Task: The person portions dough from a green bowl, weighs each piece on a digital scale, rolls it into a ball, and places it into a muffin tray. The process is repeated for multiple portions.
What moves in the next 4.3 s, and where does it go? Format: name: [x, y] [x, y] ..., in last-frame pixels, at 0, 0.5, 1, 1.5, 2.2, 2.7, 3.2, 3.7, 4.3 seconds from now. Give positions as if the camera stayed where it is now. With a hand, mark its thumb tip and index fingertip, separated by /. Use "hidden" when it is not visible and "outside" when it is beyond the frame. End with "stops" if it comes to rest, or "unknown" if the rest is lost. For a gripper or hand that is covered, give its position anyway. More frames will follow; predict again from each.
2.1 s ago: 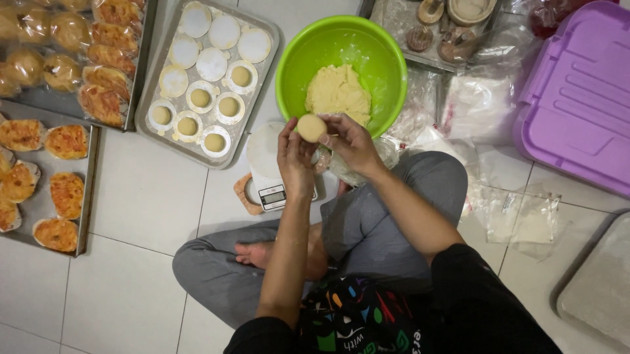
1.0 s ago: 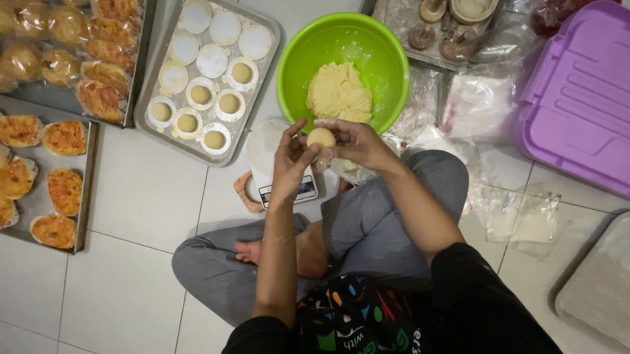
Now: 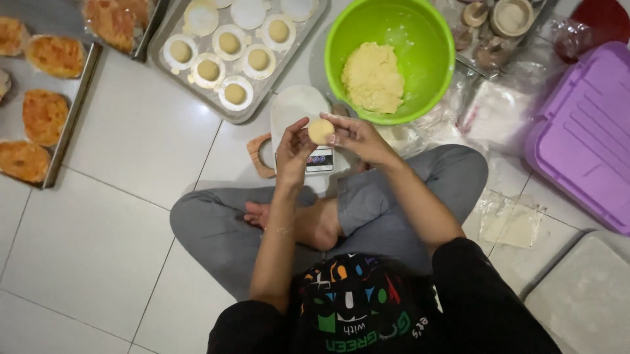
small dough ball: [321, 131] [299, 142] [294, 140] [298, 115] [292, 123] [266, 21] [250, 7] stops
left hand: [317, 142]/[305, 119] [282, 143]/[283, 129] [270, 141]/[275, 128] [253, 141]/[255, 136] [253, 139]/[257, 138] [253, 137]/[257, 138] [255, 136]/[259, 134] [254, 131]/[258, 132] [255, 130]/[255, 131]
right hand: [330, 139]/[324, 115] [302, 156]/[301, 119] [292, 153]/[291, 129] [316, 122]/[310, 101] [294, 135]/[295, 117] [268, 23]/[273, 10] [285, 15]/outside [280, 23]/[262, 2] [349, 155]/[346, 161]

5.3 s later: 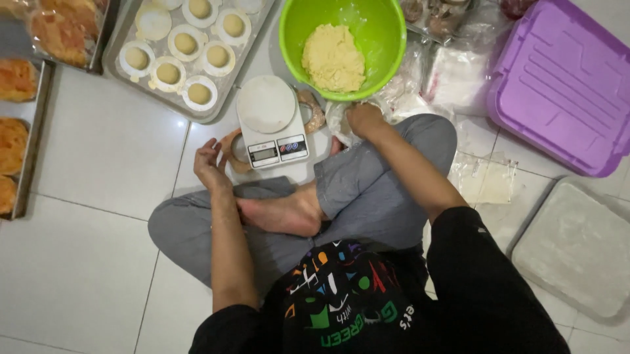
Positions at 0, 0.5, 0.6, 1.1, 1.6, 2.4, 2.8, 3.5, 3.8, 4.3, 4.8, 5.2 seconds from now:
small dough portion: hidden hidden hidden hidden [356, 48] [363, 11] [344, 45] [264, 103] stops
large lump of yellow dough: [333, 58] [333, 58] [334, 60] [338, 45] [348, 42] [350, 45] [350, 45] [350, 45] [350, 45] [335, 54] [339, 40] [339, 51]
left hand: [209, 153]/[214, 155] [303, 103]/[304, 97] [329, 98]/[331, 92] [341, 91]/[324, 51] [340, 71]/[332, 48] [377, 33]/outside [350, 43]/[345, 19] [260, 92]/[250, 94] [301, 105]/[289, 88] [352, 121]/[326, 90] [351, 124]/[327, 90] [337, 97]/[301, 76]
right hand: [351, 119]/[356, 123] [350, 87]/[358, 83] [340, 98]/[350, 88] [345, 57]/[341, 55] [356, 40]/[360, 33] [427, 8]/outside [357, 47]/[358, 11] [344, 87]/[347, 84] [349, 81]/[349, 78] [340, 71]/[340, 70] [372, 51]/[373, 38] [358, 75]/[338, 45]

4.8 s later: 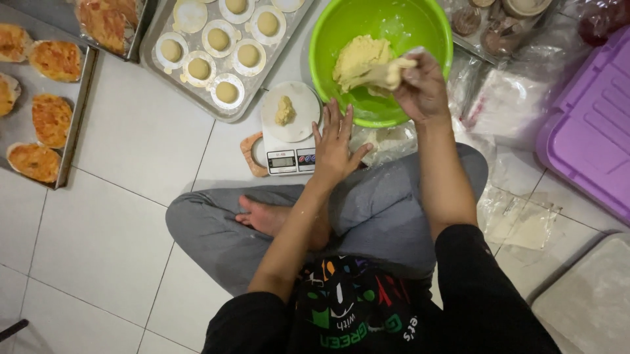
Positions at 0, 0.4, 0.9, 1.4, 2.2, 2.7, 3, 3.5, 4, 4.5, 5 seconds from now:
small dough portion: [285, 110] [285, 110] [285, 110] [285, 110] [285, 110] [297, 117] [308, 119] [311, 118] [290, 123] [290, 116] [290, 116]
left hand: [372, 144]/[350, 107] [357, 121]/[322, 94] [280, 117]/[260, 101] [255, 116]/[251, 108] [269, 114]/[258, 109] [298, 123]/[292, 119] [310, 129]/[293, 95] [304, 126]/[308, 111] [291, 127]/[287, 115] [269, 121]/[270, 109] [275, 112]/[266, 96]
right hand: [404, 72]/[407, 59] [379, 108]/[362, 71] [361, 78]/[365, 52] [381, 91]/[384, 88] [379, 93]/[372, 95] [360, 84]/[360, 69] [317, 120]/[313, 101] [338, 95]/[341, 78] [376, 61]/[376, 48] [386, 93]/[380, 89] [356, 87]/[368, 59]

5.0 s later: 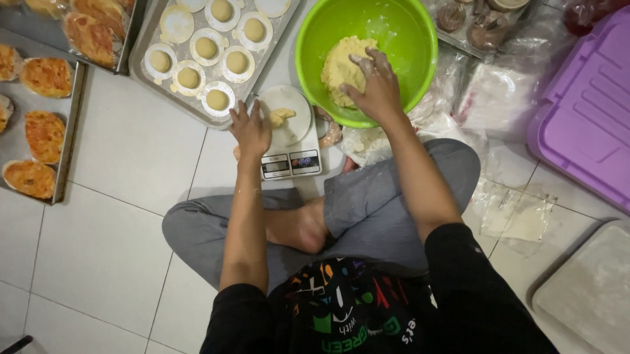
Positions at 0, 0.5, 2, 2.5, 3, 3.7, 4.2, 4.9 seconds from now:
small dough portion: [281, 117] [291, 125] [296, 114] [310, 119] [304, 104] [307, 106] [304, 112] [261, 131]
left hand: [265, 115]/[255, 99] [287, 136]/[282, 123] [281, 121]/[296, 106] [312, 129]/[292, 90] [301, 128]/[300, 95] [277, 127]/[306, 98] [301, 117]/[294, 92] [218, 110]/[255, 98]
right hand: [342, 86]/[353, 57] [327, 96]/[323, 81] [305, 121]/[295, 118] [309, 125]/[307, 88] [315, 112]/[311, 98] [316, 112]/[310, 105] [315, 123]/[307, 119] [346, 92]/[335, 80]

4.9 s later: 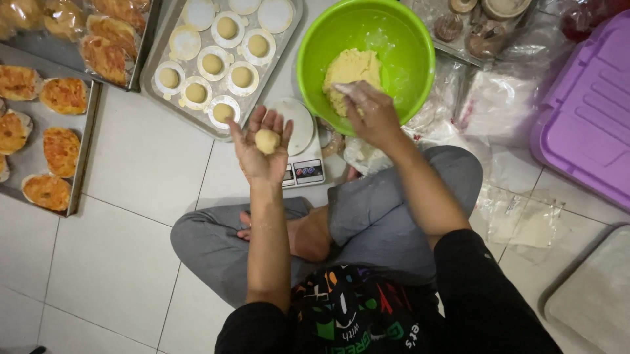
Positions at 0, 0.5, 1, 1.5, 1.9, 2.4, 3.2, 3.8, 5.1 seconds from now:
small dough portion: [267, 141] [276, 146] [286, 144] [288, 141] [304, 131] [319, 142] [319, 136] [314, 129] [351, 122]
left hand: [225, 121]/[261, 109] [228, 127]/[269, 108] [229, 128]/[281, 103] [240, 122]/[282, 105] [260, 110]/[304, 83] [258, 123]/[272, 87] [280, 107]/[315, 86] [261, 110]/[312, 83] [295, 85]/[329, 65]
right hand: [348, 101]/[337, 90] [342, 148]/[345, 148] [361, 169]/[365, 168] [327, 141]/[310, 130] [317, 153]/[294, 138] [318, 154]/[327, 110] [311, 151]/[314, 116] [329, 140]/[326, 107] [383, 91]/[361, 70]

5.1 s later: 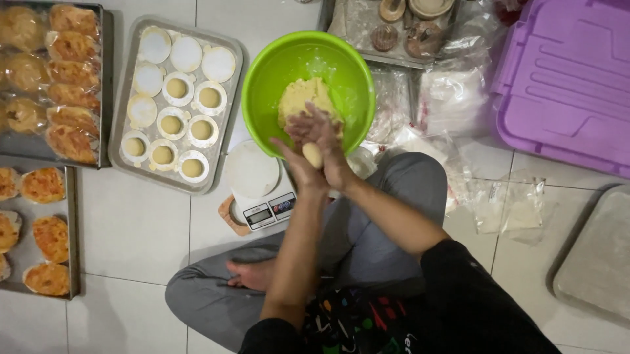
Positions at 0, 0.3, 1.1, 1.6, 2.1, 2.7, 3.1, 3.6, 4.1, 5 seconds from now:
small dough portion: [312, 154] [297, 145] [318, 159] [324, 154] [302, 151] [301, 157] [300, 157] [292, 154] [295, 155] [291, 145]
left hand: [250, 132]/[280, 103] [241, 134]/[280, 98] [273, 130]/[309, 113] [275, 133]/[315, 113] [259, 139]/[294, 116] [253, 149]/[289, 122] [249, 153]/[284, 123] [259, 147]/[265, 116] [267, 154]/[281, 131] [282, 148]/[277, 134]
right hand: [331, 122]/[308, 104] [288, 167]/[290, 122] [344, 138]/[327, 98] [344, 142]/[335, 105] [296, 163]/[298, 144] [293, 157]/[291, 142] [291, 168]/[292, 146] [294, 167]/[290, 141] [294, 169]/[294, 135] [298, 157]/[303, 127]

